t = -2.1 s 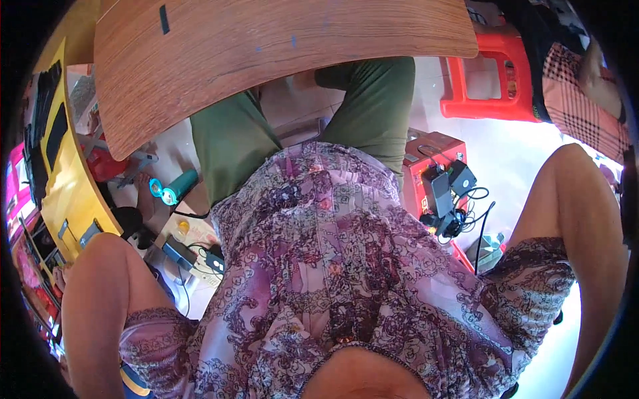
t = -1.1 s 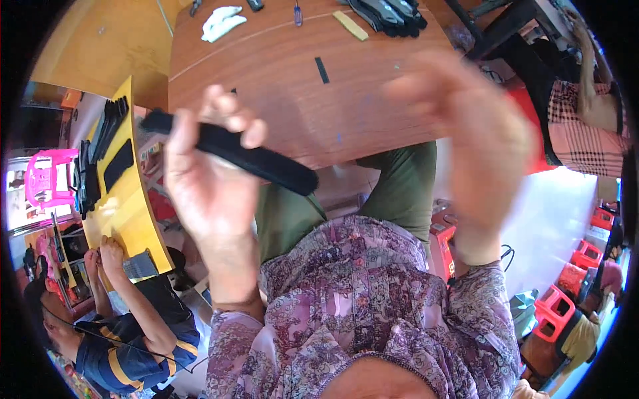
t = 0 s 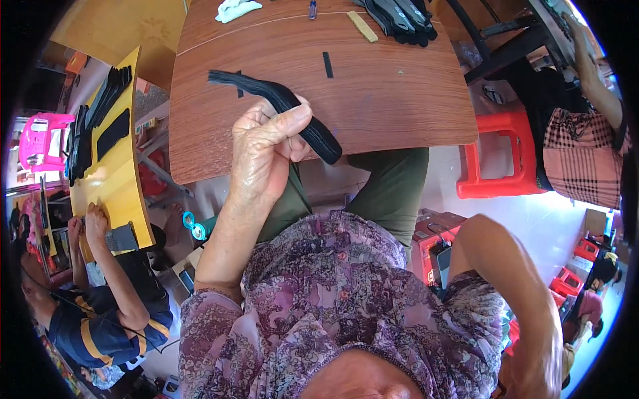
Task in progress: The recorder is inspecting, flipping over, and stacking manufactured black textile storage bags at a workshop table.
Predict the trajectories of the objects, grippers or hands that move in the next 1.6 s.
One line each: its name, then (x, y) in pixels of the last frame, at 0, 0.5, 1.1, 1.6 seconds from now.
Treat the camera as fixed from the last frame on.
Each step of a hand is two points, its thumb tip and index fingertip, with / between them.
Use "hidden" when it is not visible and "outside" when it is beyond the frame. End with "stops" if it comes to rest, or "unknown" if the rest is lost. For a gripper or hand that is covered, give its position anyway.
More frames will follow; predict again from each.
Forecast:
thin bundle of black straps: (280, 97) (339, 89) (337, 81) (328, 85)
left hand: (297, 107)/(299, 100) (374, 111)/(361, 109) (379, 99)/(370, 95) (352, 111)/(343, 103)
right hand: (597, 272)/(596, 273) (568, 233)/(567, 233) (566, 263)/(565, 263) (533, 154)/(525, 147)

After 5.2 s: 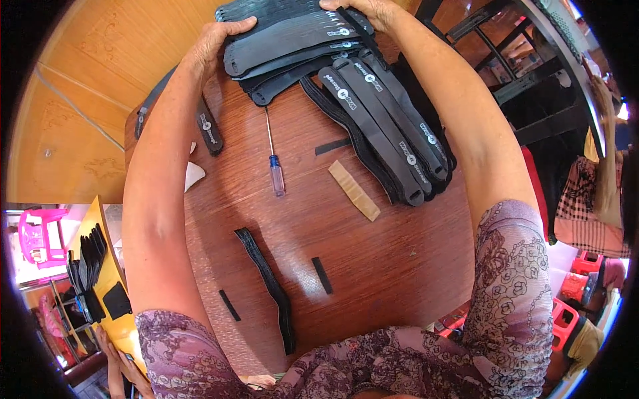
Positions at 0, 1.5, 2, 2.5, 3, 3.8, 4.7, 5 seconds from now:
large stack of gray and black fabric strips: (295, 45) (292, 72) (298, 86) (302, 92) (307, 84) (308, 77) (303, 58) (307, 53)
left hand: (255, 21)/(251, 25) (244, 69)/(233, 42) (251, 99)/(244, 55) (252, 94)/(242, 51) (258, 83)/(223, 38) (246, 62)/(215, 23) (308, 138)/(308, 85) (312, 136)/(313, 87)
right hand: (324, 5)/outside (347, 38)/(341, 13) (384, 25)/(362, 6) (307, 38)/(303, 26) (295, 26)/(306, 31) (307, 61)/(292, 40) (314, 37)/(311, 19) (319, 15)/(318, 7)

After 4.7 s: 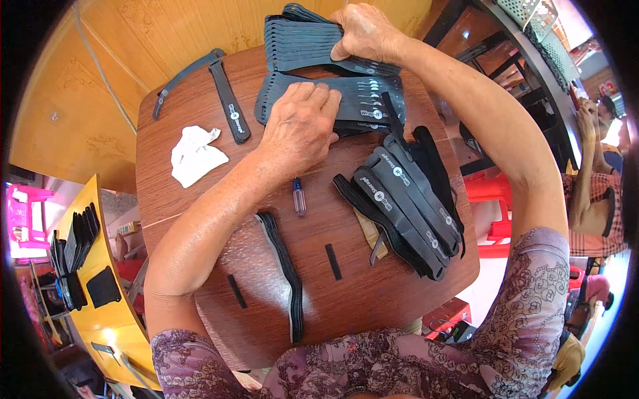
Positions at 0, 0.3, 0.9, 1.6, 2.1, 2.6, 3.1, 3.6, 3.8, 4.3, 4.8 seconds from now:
large stack of gray and black fabric strips: (329, 70) (335, 67) (330, 77) (329, 84) (350, 73) (347, 71) (345, 74) (350, 76) (345, 73) (351, 69) (330, 72)
pile of gray straps with white logos: (405, 203) (405, 203) (405, 203) (405, 203) (405, 203) (405, 203) (411, 205) (404, 214) (396, 214) (386, 259) (402, 229)
left hand: (328, 140)/(336, 94) (331, 139)/(340, 96) (328, 133)/(328, 109) (310, 126)/(331, 84) (328, 91)/(315, 104) (351, 65)/(336, 79) (414, 124)/(378, 126) (414, 143)/(383, 143) (405, 133)/(381, 131) (447, 218)/(447, 210) (422, 157)/(422, 143)
right hand: (342, 53)/(340, 37) (351, 35)/(351, 28) (336, 83)/(338, 69) (338, 91)/(332, 45) (346, 66)/(349, 57) (337, 110)/(352, 41) (339, 96)/(347, 65) (349, 100)/(352, 72) (345, 97)/(350, 66) (341, 74)/(350, 56) (328, 79)/(330, 61)

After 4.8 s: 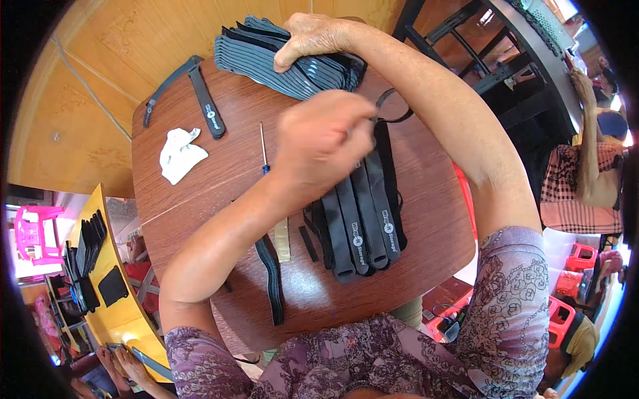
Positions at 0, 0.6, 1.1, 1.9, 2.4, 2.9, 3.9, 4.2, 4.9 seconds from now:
large stack of gray and black fabric strips: (288, 62) (294, 71) (318, 77) (321, 377) (361, 287) (360, 301) (373, 309) (370, 310) (372, 326)
left hand: (368, 126)/(366, 113) (267, 51)/(270, 54) outside (300, 395)/(296, 356) (345, 303)/(352, 272) (336, 322)/(340, 290) (359, 352)/(316, 293) (352, 346)/(312, 289) (343, 344)/(311, 296)
right hand: (283, 69)/(289, 52) (283, 25)/(304, 42) outside (332, 391)/(316, 327) (392, 261)/(362, 242) (413, 287)/(383, 240) (436, 285)/(373, 261) (426, 295)/(379, 262) (389, 337)/(381, 273)

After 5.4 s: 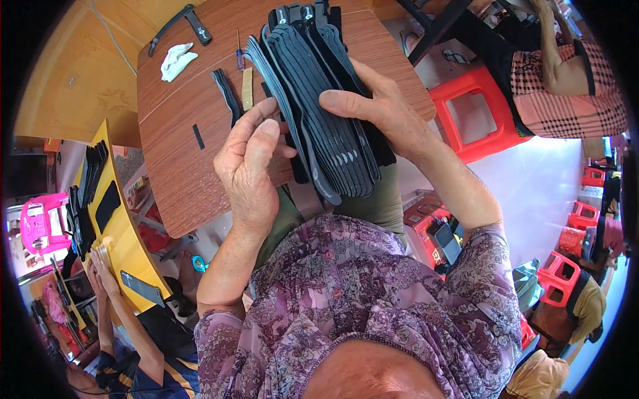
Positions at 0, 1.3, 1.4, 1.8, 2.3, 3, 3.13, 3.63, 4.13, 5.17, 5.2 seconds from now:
large stack of gray and black fabric strips: (318, 110) (314, 117) (314, 112) (299, 115) (296, 112) (293, 113) (294, 113) (298, 113) (303, 117) stops
left hand: (272, 123)/(270, 100) (259, 136)/(223, 95) (275, 139)/(265, 106) (301, 127)/(273, 119) (276, 119)/(268, 123) (275, 122)/(271, 125) (284, 120)/(275, 124) (284, 116)/(275, 114) (278, 123)/(268, 110) (256, 142)/(245, 119) (257, 141)/(246, 118)
right hand: (329, 98)/(321, 72) (336, 94)/(325, 70) (335, 93)/(326, 69) (321, 102)/(321, 71) (309, 116)/(328, 68) (313, 123)/(323, 74) (306, 135)/(329, 74) (312, 122)/(321, 77) (322, 113)/(319, 82) stops

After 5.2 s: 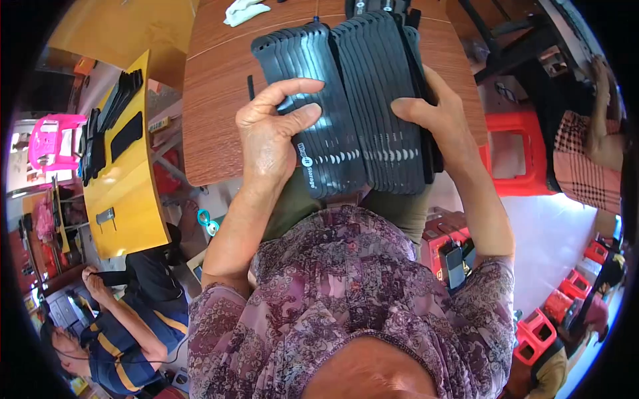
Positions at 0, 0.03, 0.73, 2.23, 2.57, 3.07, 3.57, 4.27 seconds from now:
large stack of gray and black fabric strips: (374, 105) (375, 104) (416, 79) (384, 58) (381, 65) (384, 55) stops
small stack of gray fabric strips: (312, 110) (312, 110) (343, 82) (306, 86) (210, 88) (245, 100) (237, 129) (244, 155)
left hand: (321, 112)/(318, 85) (323, 111)/(319, 84) (346, 81)/(340, 55) (286, 83)/(273, 62) (184, 86)/(157, 67) (244, 94)/(190, 86) (198, 127)/(167, 99) (220, 163)/(204, 148)
right hand: (403, 104)/(398, 70) (402, 104)/(398, 69) (421, 75)/(410, 59) (364, 74)/(369, 41) (368, 75)/(368, 56) (270, 119)/(282, 66) (285, 151)/(271, 120) (295, 157)/(280, 136)

